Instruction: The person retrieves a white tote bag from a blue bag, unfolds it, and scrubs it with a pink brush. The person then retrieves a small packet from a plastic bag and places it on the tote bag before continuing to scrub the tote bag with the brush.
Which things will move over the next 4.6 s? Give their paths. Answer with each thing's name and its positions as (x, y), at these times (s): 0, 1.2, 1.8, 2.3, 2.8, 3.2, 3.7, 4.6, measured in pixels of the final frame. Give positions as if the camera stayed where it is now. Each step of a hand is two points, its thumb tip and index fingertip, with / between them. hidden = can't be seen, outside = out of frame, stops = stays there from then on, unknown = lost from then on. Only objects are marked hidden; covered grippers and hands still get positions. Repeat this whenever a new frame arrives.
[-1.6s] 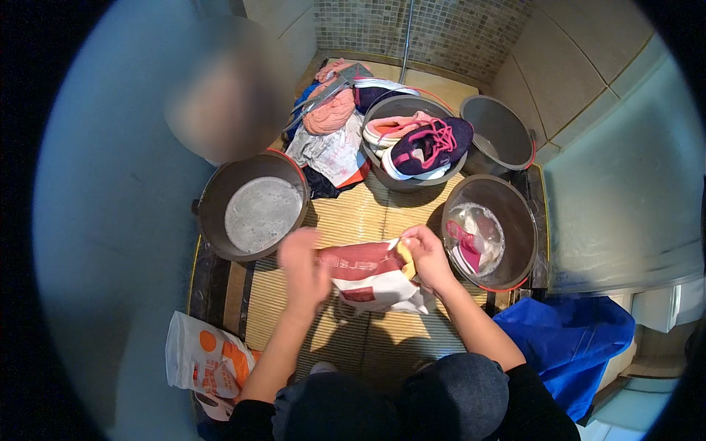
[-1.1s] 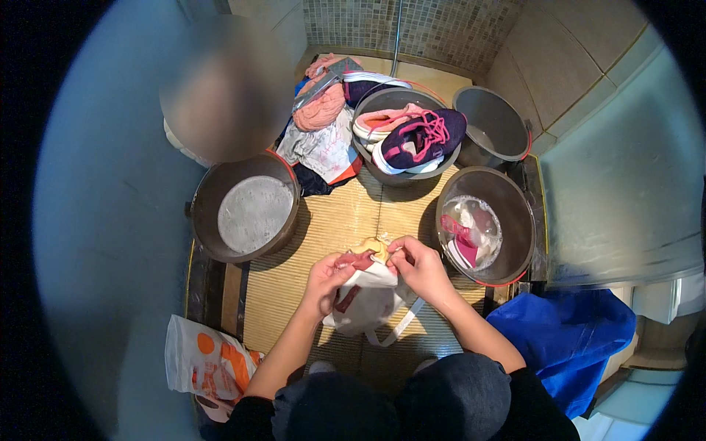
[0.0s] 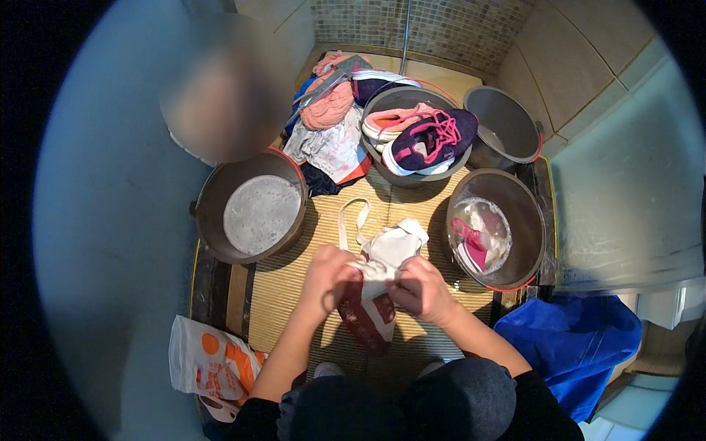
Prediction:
white tote bag with red band: (377, 282) (390, 282) (373, 262) (381, 249) (394, 274) (376, 265) (365, 253) (354, 245)
left hand: (352, 268)/(351, 260) (336, 336)/(338, 316) (336, 266)/(318, 258) (346, 276)/(343, 248) (359, 303)/(358, 268) (327, 316)/(324, 309) (325, 299)/(313, 292) (311, 287)/(298, 273)
right hand: (391, 288)/(402, 286) (475, 234)/(479, 243) (418, 241)/(425, 210) (429, 268)/(428, 261) (376, 238)/(362, 210) (395, 213)/(398, 212) (407, 230)/(425, 212) (397, 267)/(400, 262)

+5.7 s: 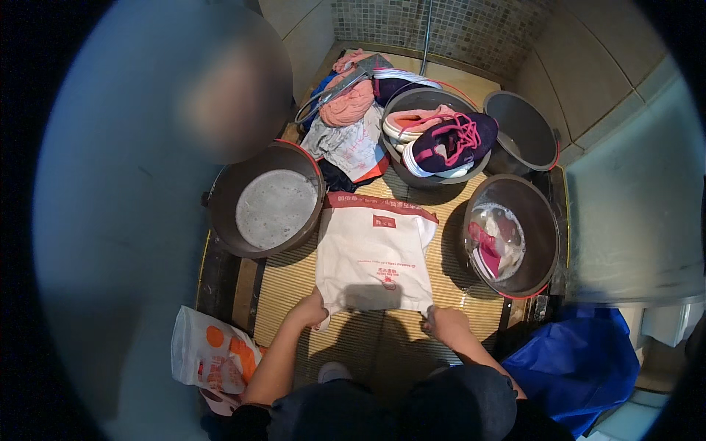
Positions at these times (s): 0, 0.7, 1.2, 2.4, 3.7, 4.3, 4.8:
white tote bag with red band: (374, 254) (373, 263) (391, 254) (393, 269) (397, 273) (390, 254) (390, 254)
pink scrub brush: (481, 235) (481, 235) (481, 235) (481, 235) (481, 235) (484, 235) (503, 225)
left hand: (331, 303)/(331, 291) (317, 281)/(315, 264) (370, 303)/(361, 281) (336, 307)/(345, 304) (390, 299)/(372, 261) (377, 302)/(374, 265) (368, 306)/(372, 286)
right hand: (430, 320)/(436, 311) (429, 263)/(429, 260) (446, 233)/(452, 210) (436, 312)/(432, 316) (424, 300)/(422, 277) (485, 247)/(478, 246) (497, 224)/(498, 223)

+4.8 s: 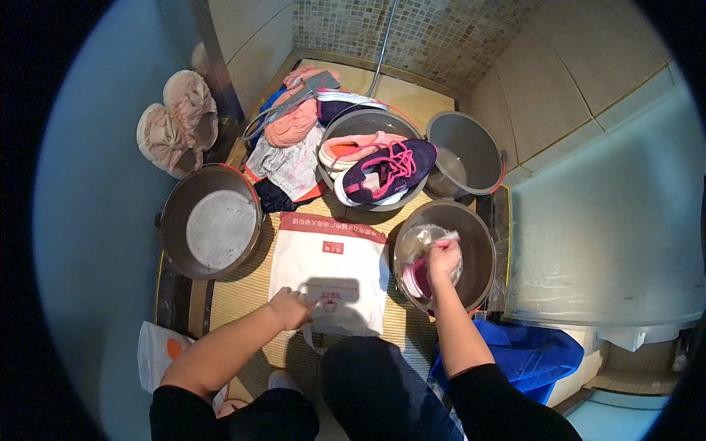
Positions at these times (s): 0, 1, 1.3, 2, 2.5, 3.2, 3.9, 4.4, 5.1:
pink scrub brush: (445, 243) (315, 300) (325, 274) (322, 235) (340, 307) (354, 308) (358, 291) (347, 302) (346, 271)
left hand: (310, 320)/(315, 300) (308, 320)/(304, 305) (314, 334)/(310, 313) (318, 332)/(310, 322) (313, 336)/(308, 327) (303, 319)/(296, 322) (291, 314)/(277, 299) (307, 333)/(311, 347) (314, 337)/(314, 334)
right hand: (439, 242)/(440, 241) (303, 296)/(293, 281) (304, 264)/(302, 249) (293, 254)/(295, 246) (312, 295)/(310, 285) (336, 318)/(335, 301) (331, 302)/(334, 299) (320, 315)/(322, 302) (316, 268)/(309, 251)

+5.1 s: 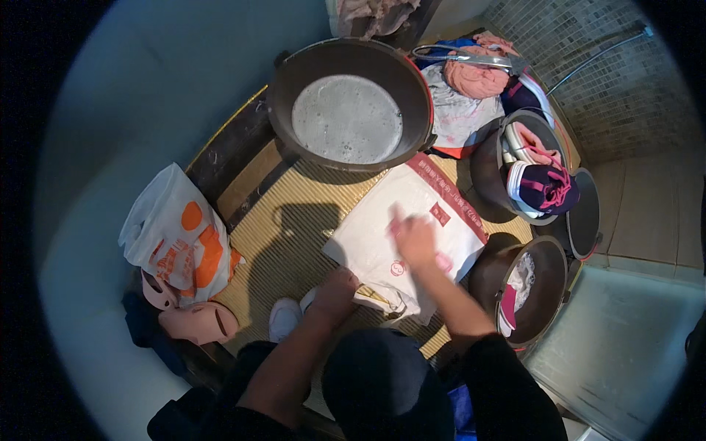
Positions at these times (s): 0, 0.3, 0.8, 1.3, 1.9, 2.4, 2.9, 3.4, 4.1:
white tote bag with red band: (406, 237) (403, 233) (409, 239) (405, 233) (407, 241) (410, 231) (407, 233) (411, 233) (387, 230)
pink scrub brush: (417, 240) (397, 271) (438, 183) (381, 250) (424, 180) (386, 255) (390, 232) (450, 214) (438, 244)
left hand: (355, 288)/(354, 285) (350, 290)/(347, 279) (360, 286)/(360, 269) (358, 290)/(358, 272) (363, 284)/(361, 268) (359, 287)/(357, 272) (361, 288)/(358, 271) (362, 285)/(359, 270) (322, 240)/(316, 228)
right hand: (402, 222)/(407, 201) (395, 227)/(403, 209) (421, 173)/(426, 177) (374, 210)/(384, 205) (388, 179)/(395, 185) (370, 225)/(376, 214) (362, 225)/(359, 220) (434, 220)/(444, 203) (432, 243)/(448, 224)

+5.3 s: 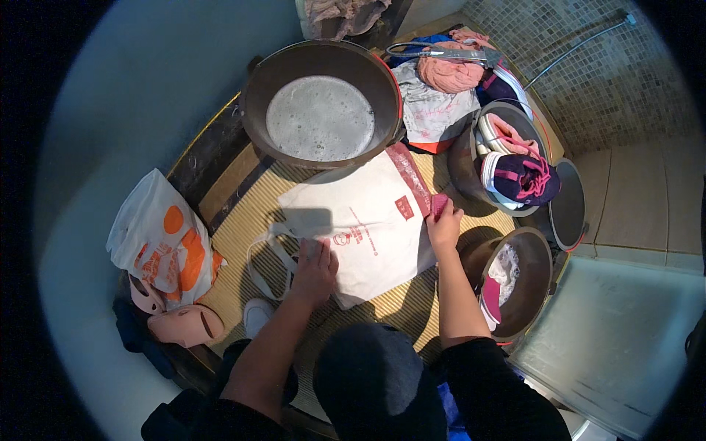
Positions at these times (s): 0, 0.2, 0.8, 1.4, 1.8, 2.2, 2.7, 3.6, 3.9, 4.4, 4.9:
white tote bag with red band: (362, 223) (359, 223) (371, 223) (368, 221) (367, 221) (366, 223) (370, 225) (372, 226) (380, 221) (368, 223) (373, 221)
pink scrub brush: (441, 213) (441, 206) (441, 225) (396, 288) (396, 278) (376, 256) (383, 193) (371, 238) (352, 220) (354, 230) (372, 231)
left hand: (331, 274)/(333, 257) (332, 279)/(332, 272) (351, 299)/(352, 286) (338, 296)/(337, 287) (342, 294)/(342, 284) (334, 304)/(336, 297) (333, 300)/(333, 297) (347, 297)/(344, 284) (349, 295)/(347, 279) (343, 281)/(338, 268) (347, 248)/(325, 246)
right hand: (433, 211)/(446, 201) (437, 207)/(451, 199) (428, 227)/(440, 229) (396, 257)/(413, 252) (396, 257)/(404, 258) (362, 251)/(375, 252) (361, 195)/(364, 183) (366, 233)/(367, 213) (338, 226)/(325, 213) (348, 214)/(347, 193) (368, 222)/(379, 207)

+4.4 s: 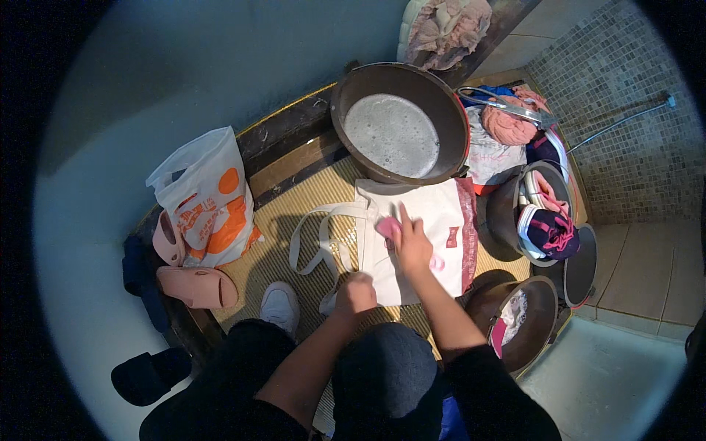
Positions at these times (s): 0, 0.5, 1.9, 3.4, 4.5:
pink scrub brush: (406, 241) (417, 247) (460, 240) (414, 267) (414, 267)
small orange and purple packet: hidden hidden hidden (223, 179) (437, 293)
left hand: (372, 287)/(370, 274) (384, 258)/(365, 250) (368, 264)/(368, 245) (213, 182)/(212, 177) (431, 271)/(434, 279)
right hand: (397, 228)/(401, 208) (412, 240)/(423, 230) (452, 237)/(462, 231) (286, 246)/(280, 231) (454, 297)/(441, 299)

